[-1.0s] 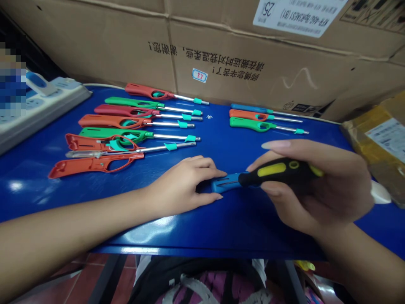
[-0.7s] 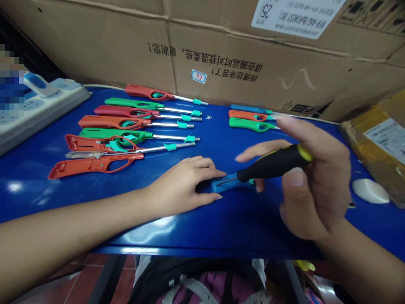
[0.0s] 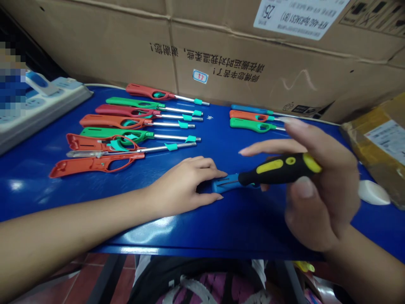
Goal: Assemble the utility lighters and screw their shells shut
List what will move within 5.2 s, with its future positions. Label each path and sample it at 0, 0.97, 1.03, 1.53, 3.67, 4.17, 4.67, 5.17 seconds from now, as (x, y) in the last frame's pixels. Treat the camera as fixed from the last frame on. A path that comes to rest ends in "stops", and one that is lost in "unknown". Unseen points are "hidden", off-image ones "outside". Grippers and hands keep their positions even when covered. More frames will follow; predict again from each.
black and yellow screwdriver: hidden (268, 177) (267, 177) (273, 176) (277, 181) (269, 172) (264, 169) (264, 170)

